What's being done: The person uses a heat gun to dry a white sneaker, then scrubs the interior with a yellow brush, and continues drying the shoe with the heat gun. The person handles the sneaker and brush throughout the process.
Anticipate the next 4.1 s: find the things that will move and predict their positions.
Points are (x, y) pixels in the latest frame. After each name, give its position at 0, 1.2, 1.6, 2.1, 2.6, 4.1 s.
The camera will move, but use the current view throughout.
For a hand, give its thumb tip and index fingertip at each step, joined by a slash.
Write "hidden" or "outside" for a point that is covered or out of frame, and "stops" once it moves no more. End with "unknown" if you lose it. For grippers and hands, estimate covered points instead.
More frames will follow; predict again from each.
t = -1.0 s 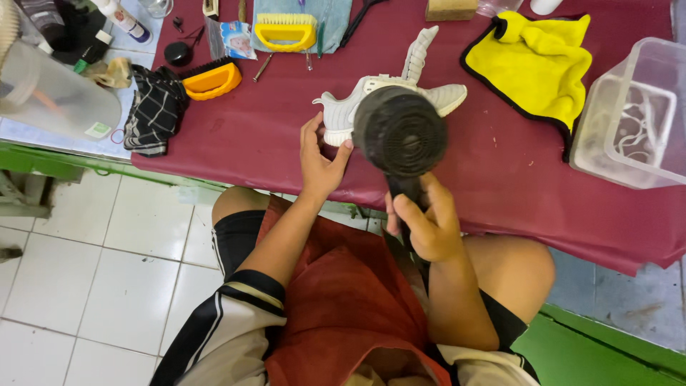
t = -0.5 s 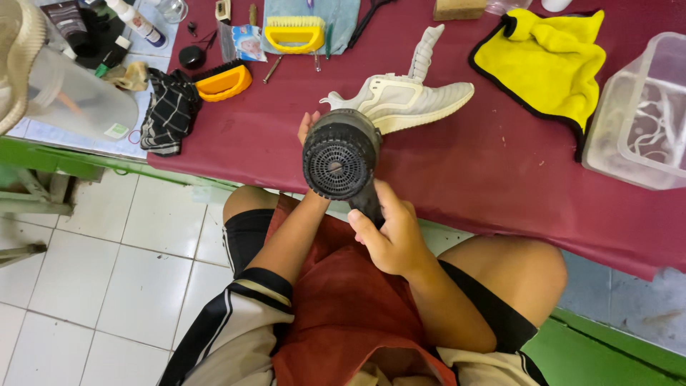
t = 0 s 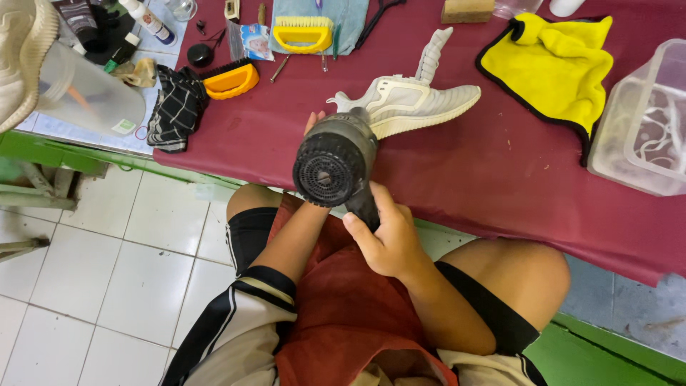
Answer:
black and grey heat gun: (337, 168) (539, 125) (549, 122) (539, 119) (498, 123) (432, 135)
left hand: (347, 133)/(301, 109) (361, 146)/(317, 114) (361, 146)/(317, 113) (360, 148)/(319, 115) (362, 147)/(318, 115) (363, 147)/(311, 116)
right hand: (352, 216)/(351, 196) (516, 188)/(494, 173) (526, 183)/(503, 163) (525, 184)/(502, 162) (486, 189)/(464, 168) (424, 194)/(411, 200)

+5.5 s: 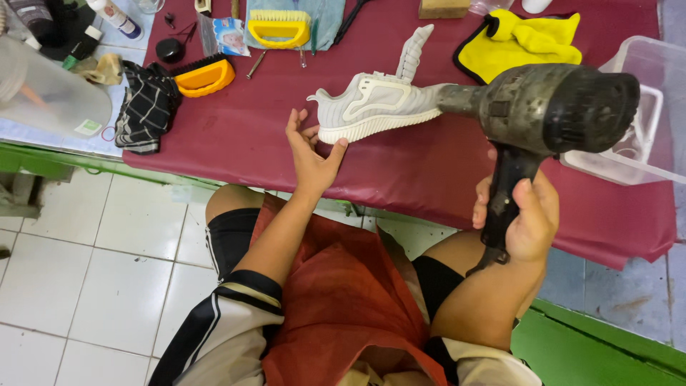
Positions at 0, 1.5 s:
black and grey heat gun: (533, 120) (449, 120)
left hand: (347, 143)/(291, 110) (337, 145)/(336, 137)
right hand: (525, 182)/(493, 163) (439, 186)/(417, 159)

